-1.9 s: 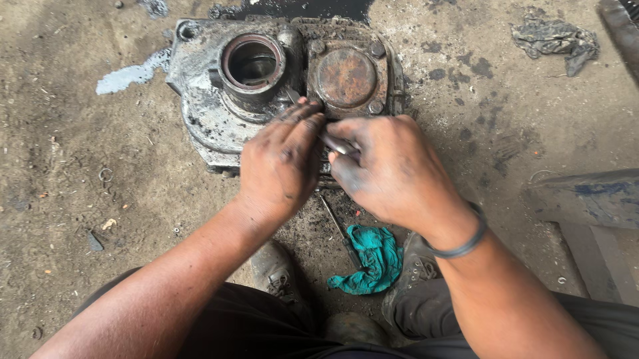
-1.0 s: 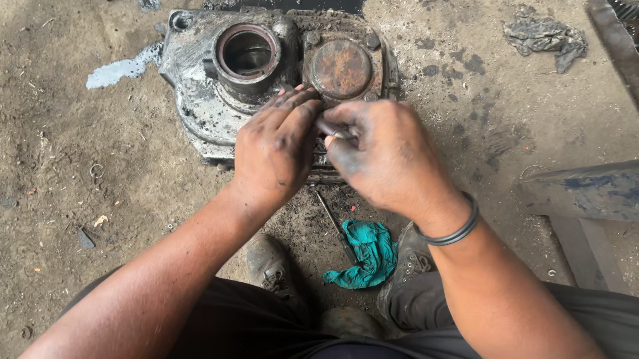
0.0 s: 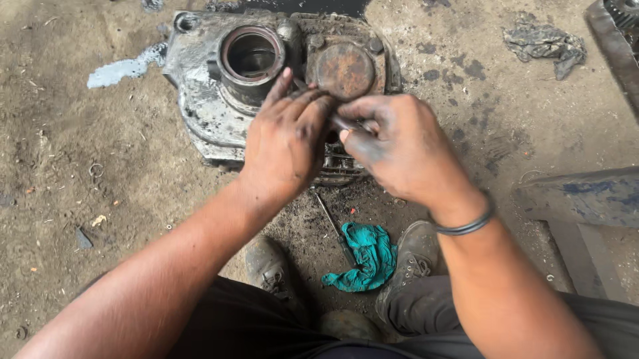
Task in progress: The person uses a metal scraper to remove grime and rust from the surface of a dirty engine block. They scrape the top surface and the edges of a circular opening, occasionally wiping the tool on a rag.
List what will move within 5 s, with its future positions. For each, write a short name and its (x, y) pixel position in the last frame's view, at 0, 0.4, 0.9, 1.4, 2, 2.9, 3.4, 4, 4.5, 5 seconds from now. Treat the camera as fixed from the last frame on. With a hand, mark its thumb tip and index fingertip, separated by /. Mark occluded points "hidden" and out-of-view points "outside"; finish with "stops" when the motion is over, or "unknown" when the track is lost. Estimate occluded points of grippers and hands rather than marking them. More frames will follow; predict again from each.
metal scraper knife: (335, 119) (338, 117) (339, 109) (353, 69) (349, 39) (339, 22) (341, 34) (341, 16) (340, 18) (340, 26)
left hand: (322, 121)/(328, 98) (322, 116)/(329, 95) (324, 108)/(328, 82) (288, 60)/(267, 15) (252, 25)/(250, 27) (236, 11)/(239, 26) (238, 10)/(231, 17) (236, 11)/(234, 19) (236, 16)/(239, 25) (239, 16)/(245, 29)
right hand: (352, 138)/(347, 118) (340, 130)/(337, 110) (335, 120)/(334, 98) (389, 82)/(377, 66) (350, 33)/(346, 28) (311, 27)/(338, 28) (319, 45)/(339, 35) (320, 21)/(351, 22) (316, 28)/(342, 24) (308, 41)/(339, 32)

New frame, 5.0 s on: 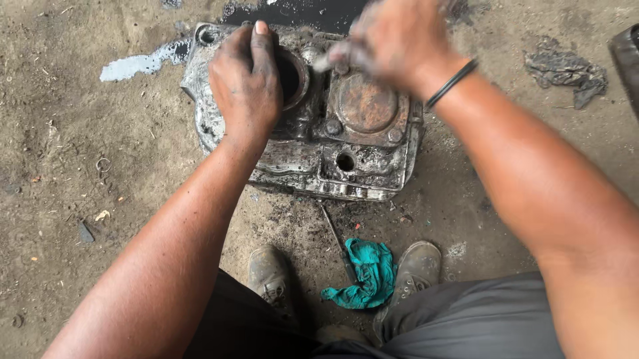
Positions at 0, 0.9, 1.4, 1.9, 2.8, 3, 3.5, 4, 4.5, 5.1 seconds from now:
metal scraper knife: (359, 44) (360, 47) (357, 53) (360, 51) (375, 65) (364, 76) (362, 61) (363, 58) (351, 78) (333, 103)
left hand: (258, 25)/(262, 36) (253, 22)/(253, 25) (252, 24)/(259, 31) (255, 19)/(257, 24) (254, 20)/(253, 25) (254, 19)/(250, 23) (255, 19)/(254, 24) (253, 18)/(251, 21) (248, 18)/(250, 24) (246, 18)/(246, 23)
right hand: (326, 56)/(358, 49) (339, 61)/(379, 66) (324, 65)/(360, 56) (332, 69)/(377, 62) (364, 93)/(385, 36) (360, 81)/(341, 36) (352, 50)/(356, 49) (346, 42)/(375, 81) (352, 90)/(350, 77) (332, 133)/(341, 91)

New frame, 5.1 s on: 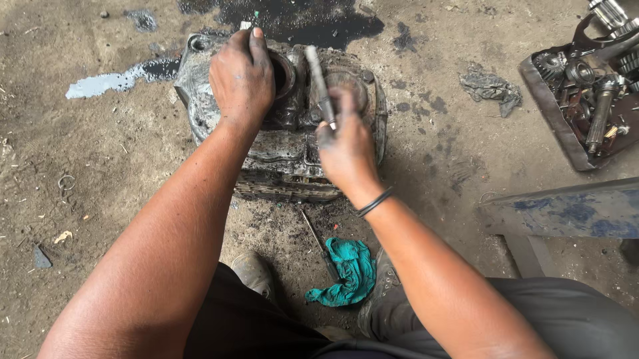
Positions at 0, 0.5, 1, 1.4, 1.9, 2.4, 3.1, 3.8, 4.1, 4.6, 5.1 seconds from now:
metal scraper knife: (326, 103) (312, 112) (315, 105) (311, 92) (307, 106) (306, 94) (321, 112) (310, 122) (314, 104) (331, 75) (352, 45)
right hand: (325, 128)/(332, 93) (314, 140)/(316, 99) (319, 137)/(317, 102) (317, 113)/(314, 76) (323, 139)/(312, 94) (320, 123)/(315, 80) (328, 136)/(325, 100) (327, 147)/(317, 103) (323, 134)/(323, 99) (330, 90)/(337, 74) (355, 51)/(363, 40)

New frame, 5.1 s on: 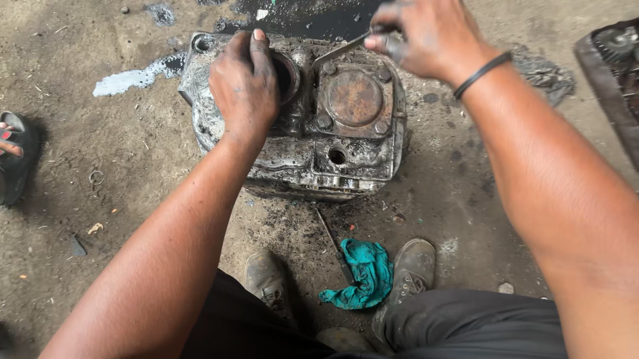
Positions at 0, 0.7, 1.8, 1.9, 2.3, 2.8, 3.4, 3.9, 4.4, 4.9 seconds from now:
metal scraper knife: (366, 37) (356, 63) (310, 120) (305, 133) (310, 134) (311, 102) (306, 94) (304, 104) (302, 104) (306, 110)
left hand: (257, 31)/(251, 39) (260, 34)/(259, 39) (250, 18)/(243, 19) (247, 21)/(244, 27) (246, 24)/(248, 37) (247, 24)/(248, 29) (242, 19)/(252, 32) (242, 20)/(250, 31) (243, 21)/(251, 31) (242, 19)/(250, 22)
right hand: (370, 45)/(380, 31) (359, 73)/(364, 71) (295, 131)/(316, 92) (295, 141)/(314, 101) (298, 150)/(315, 107) (307, 121)/(321, 80) (317, 130)/(318, 82) (323, 139)/(313, 88) (321, 138)/(311, 87) (323, 142)/(315, 92)

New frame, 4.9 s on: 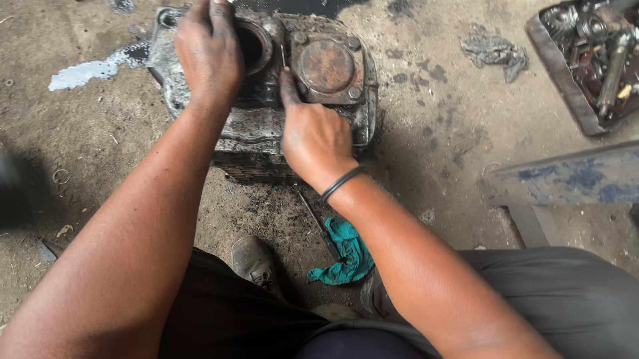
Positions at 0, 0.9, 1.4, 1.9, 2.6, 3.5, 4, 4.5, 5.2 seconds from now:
metal scraper knife: (287, 84) (286, 89) (282, 86) (301, 83) (298, 105) (285, 103) (283, 129) (289, 133) (276, 139)
left hand: outside (218, 0)/(224, 7) outside/(217, 9) (220, 1)/(222, 4) (221, 2)/(222, 5) outside/(219, 8) outside/(218, 16) (219, 1)/(221, 20) (280, 101)/(255, 110)
right hand: (305, 115)/(294, 66) (303, 121)/(295, 73) (307, 127)/(293, 74) (320, 110)/(304, 60) (306, 139)/(308, 89) (282, 139)/(299, 90) (276, 155)/(293, 102) (283, 159)/(297, 110) (264, 156)/(282, 120)

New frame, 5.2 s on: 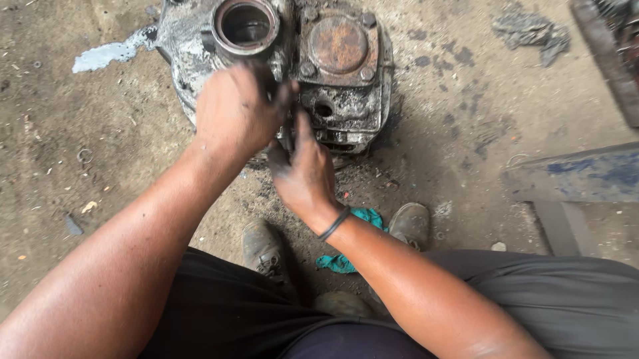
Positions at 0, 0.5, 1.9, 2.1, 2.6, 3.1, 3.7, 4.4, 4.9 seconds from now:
metal scraper knife: (288, 125) (280, 113) (293, 121) (284, 115) (286, 121) (292, 119) (291, 117) (288, 106) (290, 118)
left hand: (292, 85)/(266, 94) (292, 88)/(276, 107) (306, 110)/(287, 132) (300, 92)/(277, 115) (300, 102)/(278, 120) (306, 109)/(271, 138) (301, 98)/(273, 126) (304, 92)/(265, 123) (305, 103)/(276, 129)
right hand: (274, 142)/(294, 105) (257, 151)/(258, 142) (270, 165)/(267, 150) (267, 153)/(265, 143) (280, 143)/(270, 157) (302, 128)/(280, 161) (300, 112)/(283, 149) (300, 109)/(288, 144) (303, 120)/(284, 156)

